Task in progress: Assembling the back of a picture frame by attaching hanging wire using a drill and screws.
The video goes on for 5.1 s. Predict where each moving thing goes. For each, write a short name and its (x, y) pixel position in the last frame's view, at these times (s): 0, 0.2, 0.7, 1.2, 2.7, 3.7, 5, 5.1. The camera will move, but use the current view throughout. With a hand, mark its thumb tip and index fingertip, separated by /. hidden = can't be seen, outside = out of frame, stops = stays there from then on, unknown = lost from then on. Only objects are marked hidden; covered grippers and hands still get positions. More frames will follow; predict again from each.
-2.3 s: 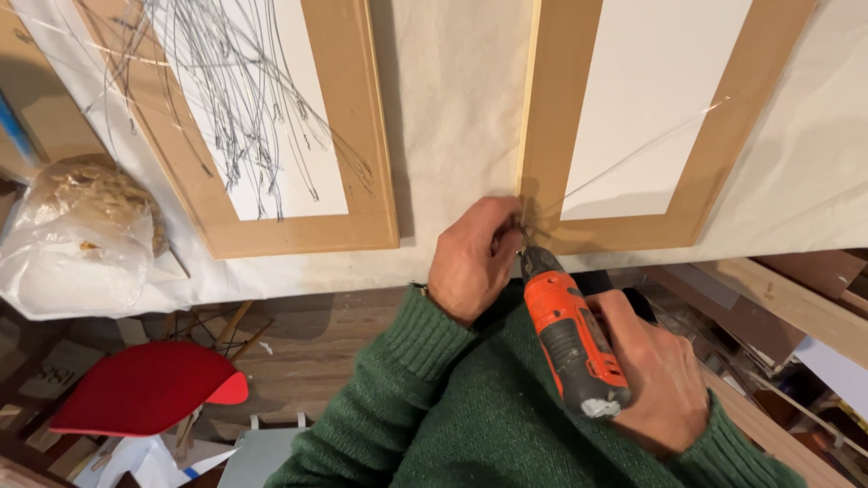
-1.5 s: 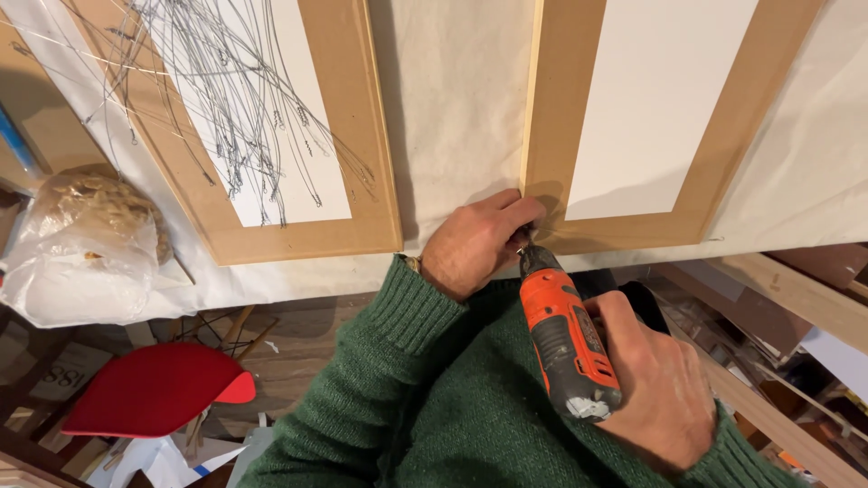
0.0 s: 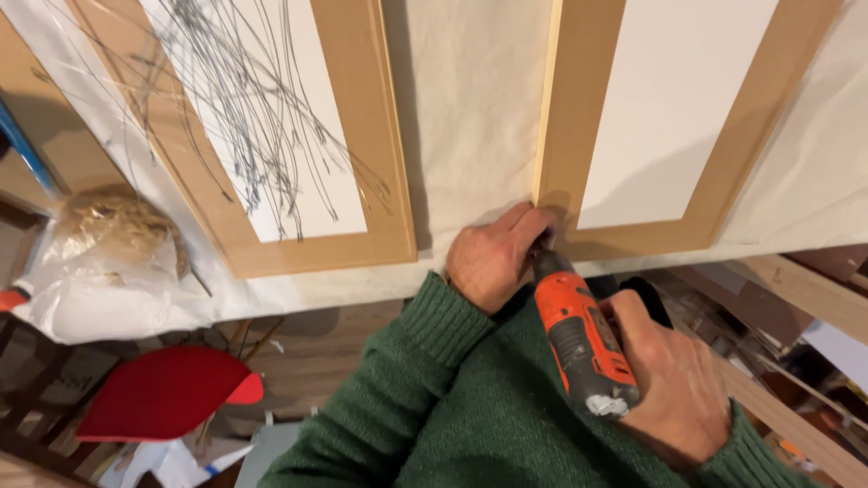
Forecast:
orange and black cordless drill: (580, 336) (577, 324) (641, 368) (702, 416) (785, 401) (741, 344) (683, 322) (686, 320)
thin looped hanging wire: (637, 244) (652, 252) (693, 342) (693, 342) (693, 342) (627, 251) (629, 233) (634, 233)
left hand: (540, 243)/(547, 224) (533, 241)/(548, 218) (555, 255)/(561, 226) (646, 331)/(647, 314) (687, 268)/(683, 289) (662, 225)/(663, 219) (660, 223)/(669, 215) (662, 219)/(673, 213)
right hand: (581, 346)/(611, 323) (577, 346)/(606, 309) (663, 369)/(666, 318) (731, 392)/(730, 361) (809, 369)/(824, 343) (738, 348)/(757, 304) (697, 333)/(710, 288) (701, 330)/(711, 287)

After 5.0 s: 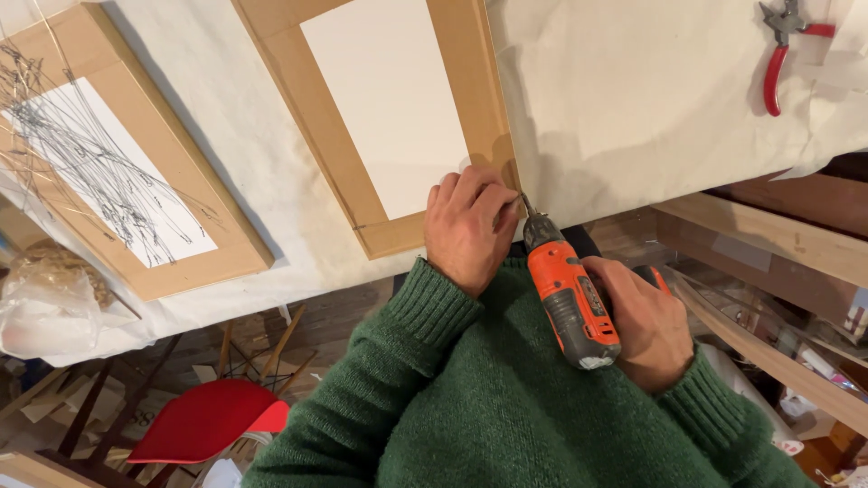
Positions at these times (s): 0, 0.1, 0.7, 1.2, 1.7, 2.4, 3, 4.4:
orange and black cordless drill: (570, 298) (569, 296) (567, 294) (569, 295) (567, 289) (566, 288) (572, 288) (732, 48)
wooden picture frame with brown-taped back: (388, 103) (388, 103) (388, 103) (388, 103) (388, 103) (388, 103) (388, 103) (455, 109)
thin looped hanging wire: (400, 218) (401, 219) (399, 220) (398, 221) (397, 220) (404, 221) (409, 225) (492, 216)
left hand: (512, 207)/(510, 199) (512, 204)/(511, 196) (508, 201)/(505, 196) (506, 199)/(504, 195) (504, 202)/(503, 195) (513, 200)/(511, 191) (514, 199)/(509, 193) (412, 271)/(393, 241)
right hand: (586, 308)/(587, 262) (586, 304)/(586, 261) (583, 302)/(584, 258) (584, 302)/(584, 257) (579, 306)/(585, 255) (557, 315)/(582, 258) (573, 303)/(598, 266) (579, 245)/(563, 196)

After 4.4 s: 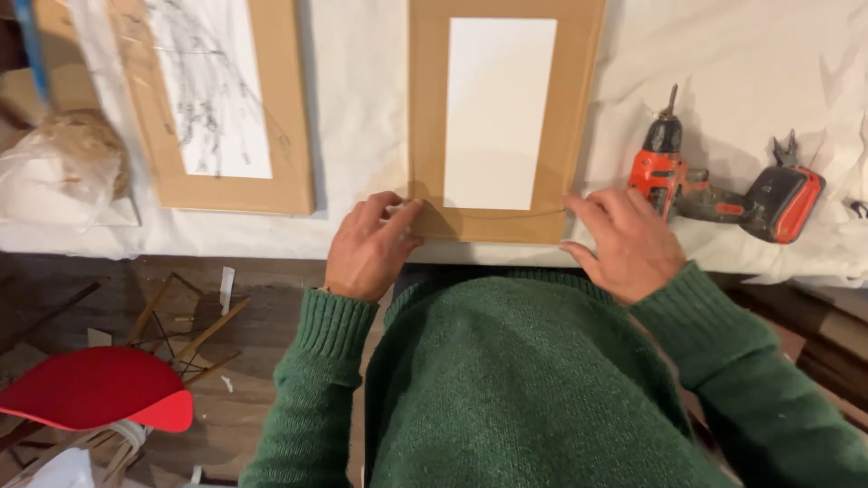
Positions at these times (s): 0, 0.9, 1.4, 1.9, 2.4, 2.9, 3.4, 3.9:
wooden picture frame with brown-taped back: (496, 114) (491, 115) (446, 38) outside outside outside stops
wooden picture frame with hand painting and brown-taped back: (210, 81) (210, 81) (210, 81) (210, 81) (210, 81) (210, 81) (239, 53) (280, 45)
bunch of hanging wires: (203, 75) (203, 75) (203, 75) (203, 75) (203, 75) outside outside outside
thin looped hanging wire: (495, 218) (492, 200) (458, 173) outside outside outside stops
left hand: (417, 236)/(412, 200) (418, 206)/(397, 162) (325, 181)/(318, 123) outside outside outside (166, 18)/outside (192, 15)/outside
right hand: (568, 250)/(568, 200) (552, 220)/(572, 187) (536, 199)/(555, 140) outside outside (334, 31)/outside (316, 45)/(336, 25) (371, 39)/(391, 11)

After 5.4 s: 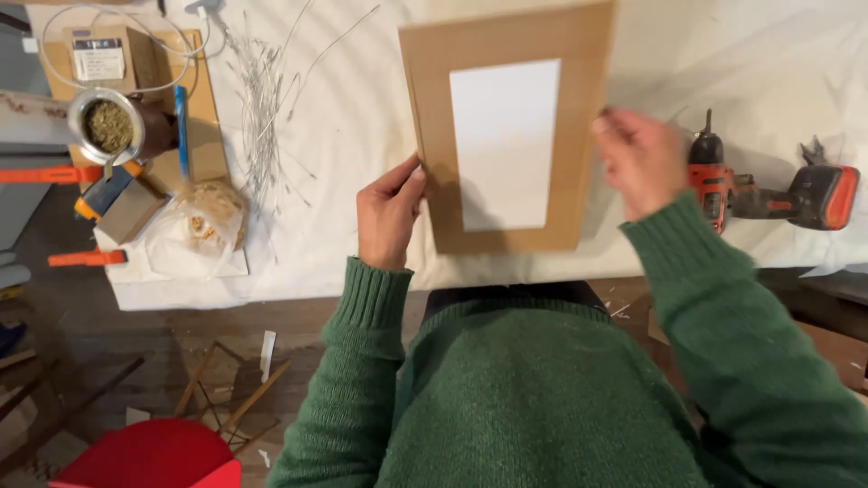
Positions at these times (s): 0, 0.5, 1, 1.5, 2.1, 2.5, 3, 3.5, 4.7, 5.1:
orange and black cordless drill: (726, 194) (726, 194) (726, 194) (726, 194) (726, 194) (726, 194) (726, 194) (726, 194) (609, 228) (588, 260)
wooden picture frame with hand painting and brown-taped back: (506, 142) (605, 102) (562, 151) (570, 134) (540, 185) (528, 180) (512, 146) stops
thin looped hanging wire: hidden hidden hidden hidden hidden hidden (276, 136) hidden (519, 187) (543, 155)
left hand: (423, 172)/(424, 154) (464, 185)/(459, 140) (474, 193)/(474, 170) (464, 191)/(463, 169) (456, 199)/(454, 183) (356, 203)/(346, 199) (298, 176)/(295, 182) (303, 190)/(312, 195) (444, 200)/(446, 192) (606, 175)/(600, 180)
right hand: (599, 125)/(592, 119) (709, 166)/(717, 119) (645, 168)/(631, 144) (642, 181)/(640, 151) (603, 201)/(610, 165) (596, 194)/(604, 168) (610, 191)/(621, 171) (625, 221)/(621, 215) (668, 227)/(662, 178) (659, 250)/(651, 200)

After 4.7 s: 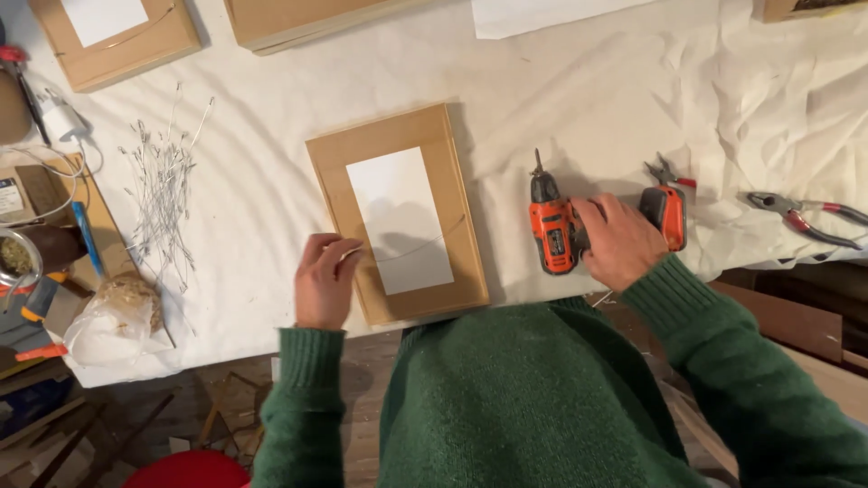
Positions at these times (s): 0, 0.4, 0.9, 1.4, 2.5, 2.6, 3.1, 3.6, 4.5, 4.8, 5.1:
orange and black cordless drill: (559, 233) (534, 277) (544, 284) (571, 302) (578, 310) (574, 314) (549, 322) (563, 328) (577, 356) (570, 350) (565, 354)
thin looped hanging wire: (414, 249) (405, 240) (405, 240) (405, 240) (405, 240) (405, 240) (412, 254) (329, 243) (321, 322) (305, 332) (293, 337)
left hand: (360, 257)/(362, 248) (502, 223)/(504, 223) (484, 221)/(489, 222) (479, 210)/(491, 201) (470, 228)/(484, 234) (464, 239)/(477, 248) (366, 268)/(363, 248) (333, 271)/(325, 264) (345, 291)/(345, 284) (356, 298)/(349, 291) (357, 305)/(347, 298)
right hand: (593, 248)/(579, 200) (572, 285)/(552, 240) (590, 288)/(563, 238) (574, 297)/(566, 251) (561, 314)/(553, 276) (560, 312)/(548, 276) (519, 335)/(501, 304) (511, 349)/(501, 320) (499, 361)/(489, 327) (492, 365)/(485, 328) (481, 376)/(477, 326)

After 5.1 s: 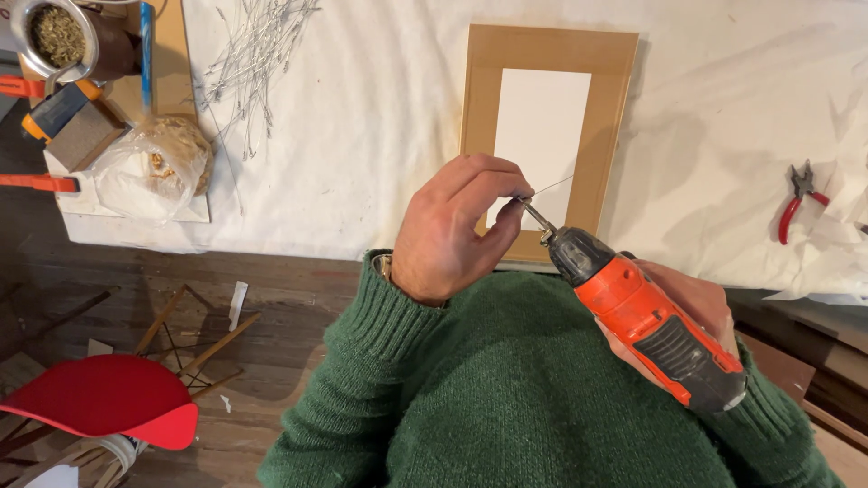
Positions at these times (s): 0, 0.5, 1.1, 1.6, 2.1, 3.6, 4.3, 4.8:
orange and black cordless drill: (651, 325) (610, 332) (537, 325) (509, 307) (504, 310) (498, 306) (497, 297) (493, 298)
thin looped hanging wire: (570, 178) (549, 191) (528, 203) (526, 200) (525, 192) (519, 189) (506, 171) (507, 165)
left hand: (517, 203)/(523, 188) (490, 252)/(499, 232) (458, 253)/(470, 225) (467, 237)/(451, 208) (467, 236)/(453, 240) (468, 234)/(453, 239) (463, 244)/(468, 218) (465, 242)/(471, 219)
right hand: (603, 320)/(608, 267) (604, 340)/(596, 295) (541, 338)/(532, 302) (518, 322)/(515, 274) (518, 318)/(515, 273) (512, 311)/(508, 272) (509, 302)/(509, 273) (502, 301)/(512, 282)

